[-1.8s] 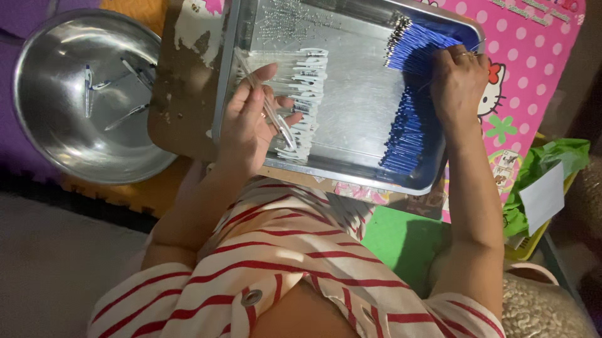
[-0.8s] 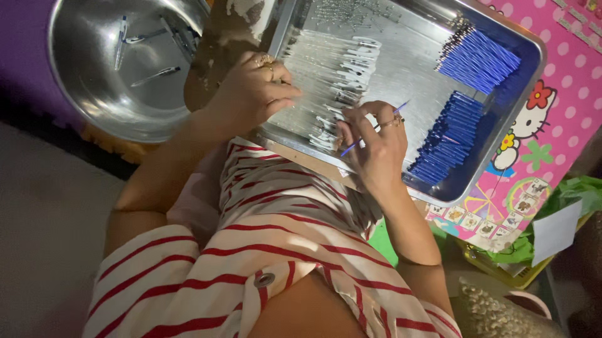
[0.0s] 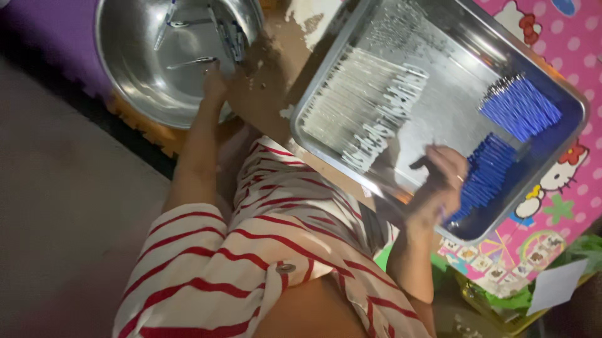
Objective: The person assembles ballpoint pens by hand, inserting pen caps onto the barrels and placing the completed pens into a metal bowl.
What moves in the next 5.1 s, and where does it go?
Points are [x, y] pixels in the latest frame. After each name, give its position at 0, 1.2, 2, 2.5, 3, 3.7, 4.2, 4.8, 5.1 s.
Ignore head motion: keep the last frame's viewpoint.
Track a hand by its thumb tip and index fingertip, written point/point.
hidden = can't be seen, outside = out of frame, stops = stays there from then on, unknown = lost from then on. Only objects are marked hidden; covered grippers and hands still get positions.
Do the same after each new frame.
thin blue ink refill: [442, 212] [492, 235] [498, 246] [500, 247] [460, 207] [505, 179] [577, 275] [546, 317] [572, 262]
round woven tray: hidden [107, 7] [133, 49] [120, 14] hidden hidden hidden hidden hidden
clear pen with white clip: hidden hidden hidden [176, 35] [372, 125] [415, 177] [459, 185] [468, 201] [471, 222]
dark blue pen plunger: hidden hidden hidden hidden hidden hidden [506, 163] [511, 182] [525, 211]
left hand: [238, 69]/[220, 56] [237, 74]/[238, 77] [232, 62]/[234, 62] [140, 22]/[159, 18] [336, 59]/[355, 67] [414, 172]/[431, 177] [450, 197]/[476, 177] [459, 212]/[484, 201] [453, 225]/[479, 215]
right hand: [446, 192]/[426, 155] [512, 225]/[469, 194] [520, 238]/[482, 199] [530, 241]/[489, 206] [430, 197]/[405, 191] [480, 187]/[478, 199] [503, 237]/[520, 238] [552, 254]/[546, 236] [555, 219]/[529, 208]

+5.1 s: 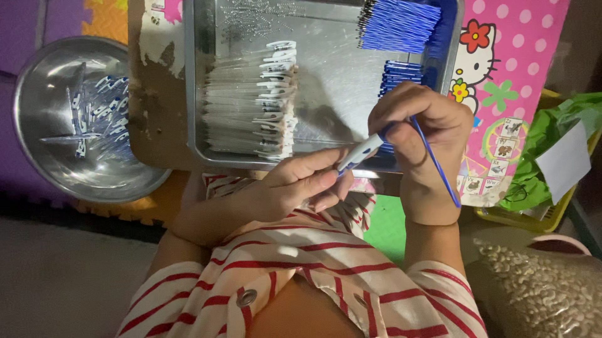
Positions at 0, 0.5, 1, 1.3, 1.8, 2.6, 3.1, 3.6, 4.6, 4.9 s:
thin blue ink refill: [435, 160] [514, 180] [416, 150] [465, 163] [436, 156] [400, 146] [387, 153] [408, 158] [407, 160] [421, 121]
clear pen with white clip: [346, 165] [330, 172] [308, 153] [324, 158] [300, 116] [236, 74] [221, 68] [198, 118] [199, 127] [197, 126]
dark blue pen plunger: [386, 131] [436, 136] hidden hidden hidden hidden hidden hidden hidden hidden
thin blue ink refill: hidden hidden hidden hidden [300, 116] [363, 111] [342, 151] [368, 153] [362, 154] [380, 105]
left hand: [335, 176]/[369, 151] [322, 180]/[355, 160] [304, 155]/[330, 133] [319, 163]/[341, 136] [279, 139]/[313, 110] [204, 63]/[226, 56] [191, 50]/[214, 47] [229, 132]/[231, 133] [229, 139]/[226, 140] [225, 135]/[226, 138]
right hand: [391, 128]/[386, 125] [479, 113]/[469, 106] [414, 137]/[417, 133] [447, 144]/[439, 127] [347, 125]/[340, 116] [376, 116]/[370, 113] [347, 125]/[339, 110] [375, 132]/[371, 128] [375, 134]/[369, 128] [396, 94]/[389, 102]

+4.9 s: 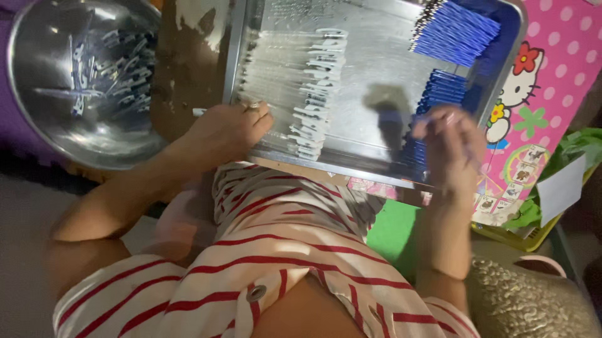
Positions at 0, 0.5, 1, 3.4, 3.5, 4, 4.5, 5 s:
thin blue ink refill: [465, 146] [466, 65] hidden [363, 161] [353, 162] [336, 157] [391, 179] [487, 201]
clear pen with white clip: [226, 112] hidden hidden [292, 134] [287, 139] [281, 128] hidden hidden
left hand: [253, 125]/[254, 129] outside [301, 4]/[297, 0] [72, 70]/[42, 57] [81, 84]/[64, 74] [177, 90]/[170, 92] [109, 94]/[102, 87] [312, 128]/[336, 92]
right hand: [444, 114]/[433, 119] [486, 17]/[483, 19] [483, 35]/[476, 36] [336, 147]/[334, 135] [327, 149]/[323, 138] [306, 144]/[308, 137] [374, 151]/[347, 138] [452, 175]/[448, 163]

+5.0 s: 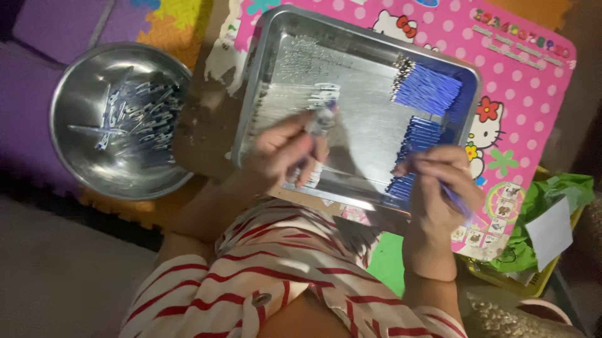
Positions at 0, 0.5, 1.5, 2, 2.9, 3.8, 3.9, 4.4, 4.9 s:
thin blue ink refill: [451, 195] [501, 194] [447, 233] [445, 233] [514, 234] [466, 207] [454, 217] [430, 190] [424, 189]
clear pen with white clip: [311, 139] [370, 163] [374, 170] [373, 171] [370, 172] [357, 167] [366, 172] [349, 165] [354, 186]
dark blue pen plunger: [328, 107] [398, 136] [389, 142] [388, 146] [393, 147] [400, 174] [399, 175] hidden hidden
thin blue ink refill: hidden hidden hidden hidden hidden hidden hidden [345, 173] [352, 187]
left hand: [306, 140]/[325, 112] [364, 169]/[386, 140] [358, 169]/[381, 144] [356, 170]/[381, 146] [359, 170]/[377, 151] [359, 167]/[385, 160] [363, 168]/[390, 164] [351, 151]/[374, 152] [359, 171]/[373, 161]
right hand: [421, 175]/[417, 166] [447, 185]/[443, 187] [389, 182]/[393, 190] [390, 181]/[392, 188] [474, 198]/[446, 172] [423, 178]/[423, 171] [420, 175]/[417, 169] [431, 173]/[431, 165] [386, 169]/[388, 155]

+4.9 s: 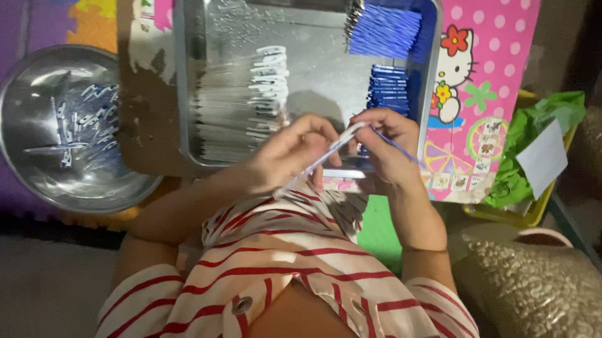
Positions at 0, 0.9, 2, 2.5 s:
thin blue ink refill: [397, 147] [372, 144] [414, 42] [404, 43]
clear pen with white clip: [320, 160] [252, 76] [196, 4] outside
thin blue ink refill: [318, 161] [327, 125] hidden hidden
left hand: [316, 145]/[333, 130] [230, 57]/[246, 54] [243, 9]/[242, 8] [265, 3]/[263, 3]
right hand: [353, 134]/[354, 118] [341, 131]/[339, 121] [416, 4]/[416, 5] [415, 3]/[409, 9]

